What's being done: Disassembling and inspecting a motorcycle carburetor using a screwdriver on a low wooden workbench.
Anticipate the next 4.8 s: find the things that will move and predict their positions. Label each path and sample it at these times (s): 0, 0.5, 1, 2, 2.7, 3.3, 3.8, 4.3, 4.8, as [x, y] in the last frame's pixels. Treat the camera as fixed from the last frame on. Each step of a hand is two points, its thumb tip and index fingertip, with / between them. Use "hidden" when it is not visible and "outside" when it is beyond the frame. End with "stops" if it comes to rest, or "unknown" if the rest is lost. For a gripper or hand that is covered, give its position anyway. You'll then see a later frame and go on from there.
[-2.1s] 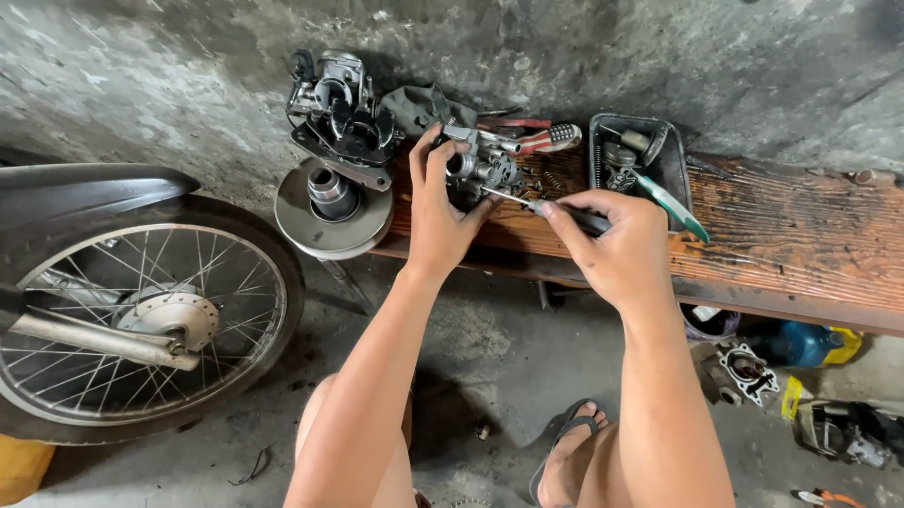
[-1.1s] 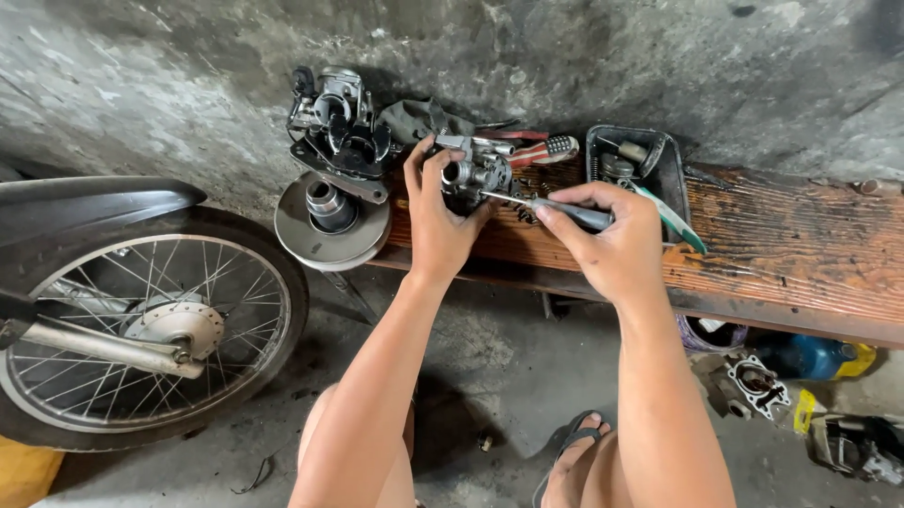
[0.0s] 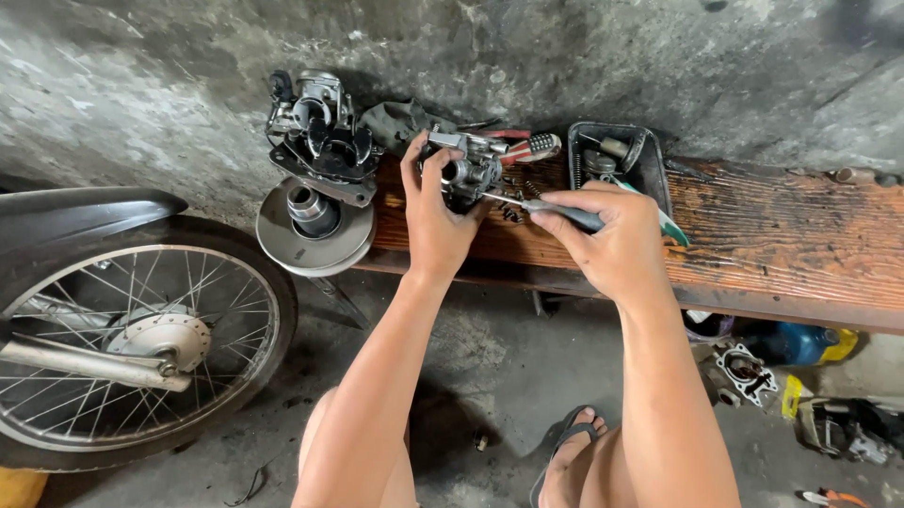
right hand: [538, 209]/[543, 202] [541, 212]/[548, 207] [548, 200]/[552, 202] [555, 201]/[582, 156] [568, 190]/[568, 161] [560, 196]/[566, 177] [541, 209]/[559, 174] [539, 221]/[544, 213] [536, 212]/[550, 206]

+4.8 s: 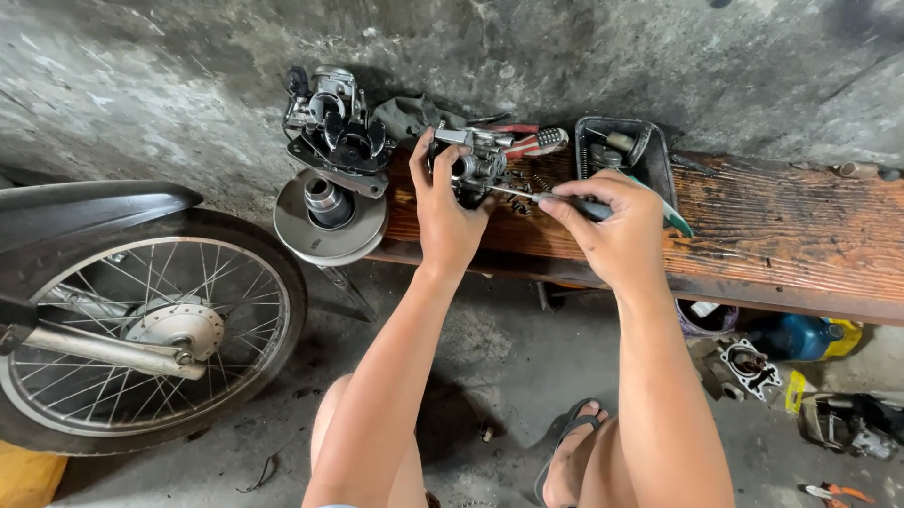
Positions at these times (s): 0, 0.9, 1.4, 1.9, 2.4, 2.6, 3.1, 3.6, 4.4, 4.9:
right hand: [544, 200]/[557, 195] [545, 194]/[557, 187] [543, 192]/[554, 189] [545, 194]/[551, 194] [551, 199]/[559, 210] [542, 216]/[552, 197] [547, 197]/[559, 170] [577, 187]/[577, 199] [563, 188]/[568, 225] [561, 197]/[563, 217]

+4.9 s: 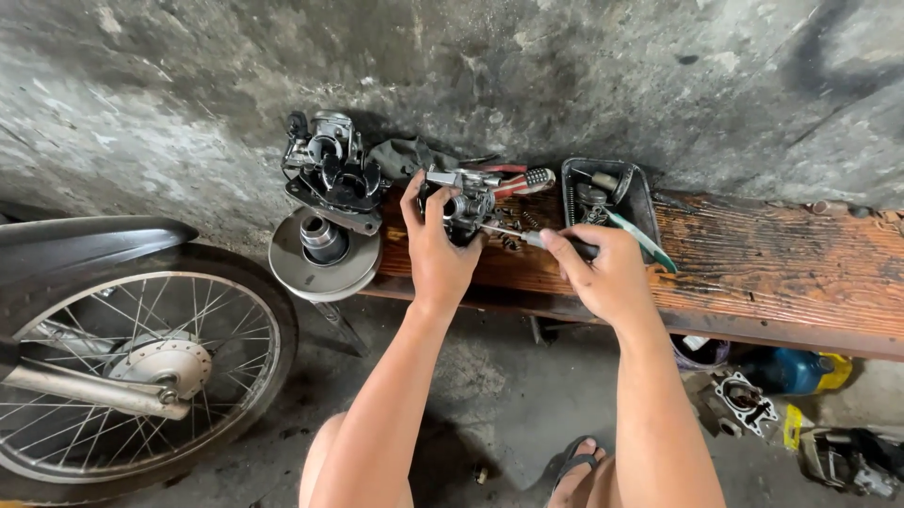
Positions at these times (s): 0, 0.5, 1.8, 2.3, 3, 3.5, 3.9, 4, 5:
gray-handled screwdriver: [541, 238] [545, 243] [544, 241] [587, 194] [505, 224] [491, 229] [484, 241] [489, 239] [523, 219]
left hand: [487, 224]/[456, 194] [486, 226]/[457, 194] [488, 228]/[461, 197] [495, 224]/[461, 198] [478, 228]/[456, 197] [472, 229]/[457, 197] [470, 232]/[458, 197] [475, 230]/[458, 197] [484, 224]/[450, 196]
right hand: [550, 233]/[553, 251] [549, 237]/[548, 241] [546, 239]/[547, 234] [595, 202]/[579, 194] [484, 236]/[488, 232] [476, 238]/[486, 235] [476, 240]/[490, 233] [480, 238]/[493, 234] [529, 226]/[537, 227]

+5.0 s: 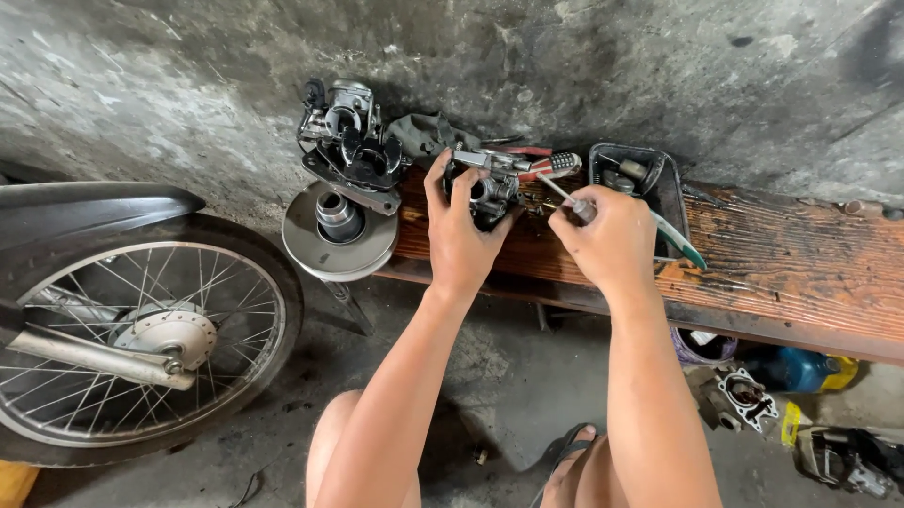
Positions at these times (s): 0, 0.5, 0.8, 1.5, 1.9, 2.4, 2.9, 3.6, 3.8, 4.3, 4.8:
silver metal carburetor body: [487, 185] [486, 184] [478, 180] [423, 148] [405, 143] [405, 147] [416, 153] [465, 169] [474, 171] stops
gray-handled screwdriver: [573, 203] [563, 204] [589, 161] [527, 153] stops
small carburetor screw: hidden hidden hidden hidden hidden hidden hidden [510, 196] [499, 209] stops
left hand: [516, 206]/[484, 174] [514, 206]/[478, 175] [515, 199]/[464, 176] [468, 172]/[395, 153] [447, 165]/[377, 151] [453, 173]/[379, 153] [459, 180]/[389, 153] [504, 195]/[446, 171] [508, 199]/[458, 171] [506, 200]/[463, 175] [503, 199]/[466, 177]
right hand: [563, 211]/[571, 212] [563, 216]/[572, 220] [598, 184]/[601, 164] [539, 167]/[537, 154] [502, 176]/[503, 173] [448, 212]/[456, 207] [448, 202]/[432, 156] [521, 208]/[524, 203] [513, 214]/[511, 214] [512, 215]/[509, 216] [506, 214]/[504, 212]

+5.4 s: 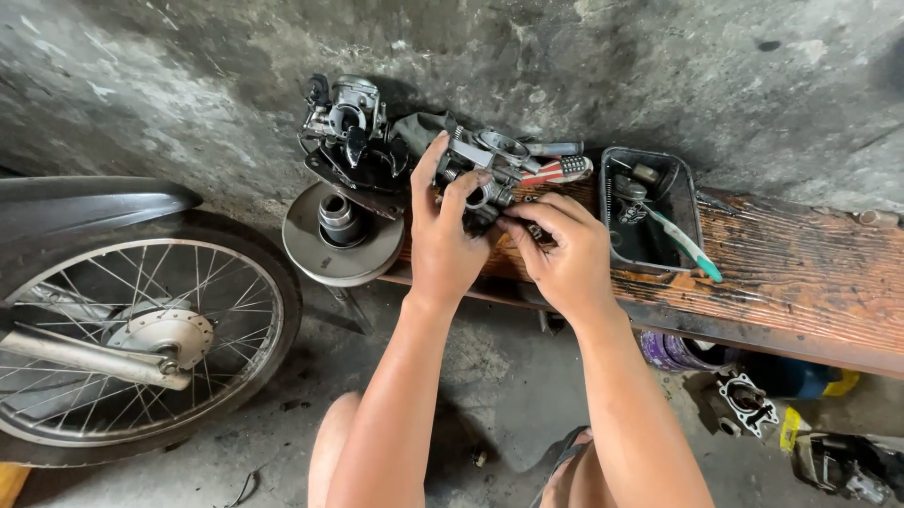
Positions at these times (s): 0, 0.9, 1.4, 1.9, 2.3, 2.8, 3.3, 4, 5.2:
silver metal carburetor body: [482, 179] [484, 182] [486, 184] [482, 183] [485, 183] [486, 183] [480, 188] [482, 184] [502, 172]
left hand: [499, 204]/[484, 178] [502, 211]/[483, 178] [495, 203]/[491, 179] [493, 203]/[490, 176] [493, 206]/[492, 175] [507, 214]/[488, 179] [511, 216]/[480, 175] [512, 211]/[467, 173] [502, 201]/[502, 159]

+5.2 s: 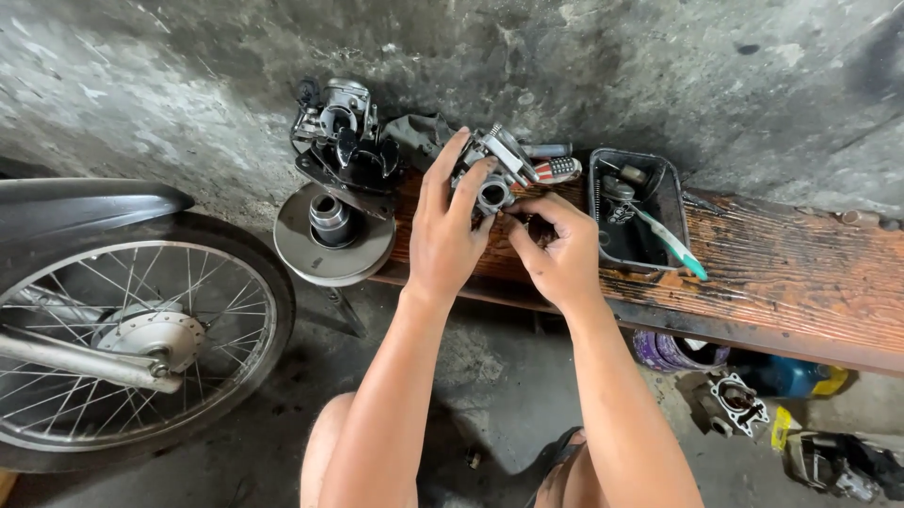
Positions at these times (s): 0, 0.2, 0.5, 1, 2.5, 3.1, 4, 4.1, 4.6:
silver metal carburetor body: [492, 172] [493, 172] [492, 171] [490, 172] [470, 185] [465, 182] [462, 183] [461, 183] [469, 184]
left hand: [493, 202]/[491, 160] [494, 203]/[492, 159] [494, 206]/[493, 155] [484, 207]/[490, 156] [493, 216]/[459, 164] [519, 218]/[516, 217] [510, 215]/[504, 211] [510, 214]/[505, 211] [515, 218]/[507, 221]
right hand: [508, 221]/[508, 216] [513, 221]/[511, 216] [515, 222]/[511, 217] [499, 218]/[502, 214] [538, 222]/[538, 219] [549, 235]/[541, 222] [544, 184]/[535, 164] [549, 188]/[540, 173] [546, 250]/[545, 239]

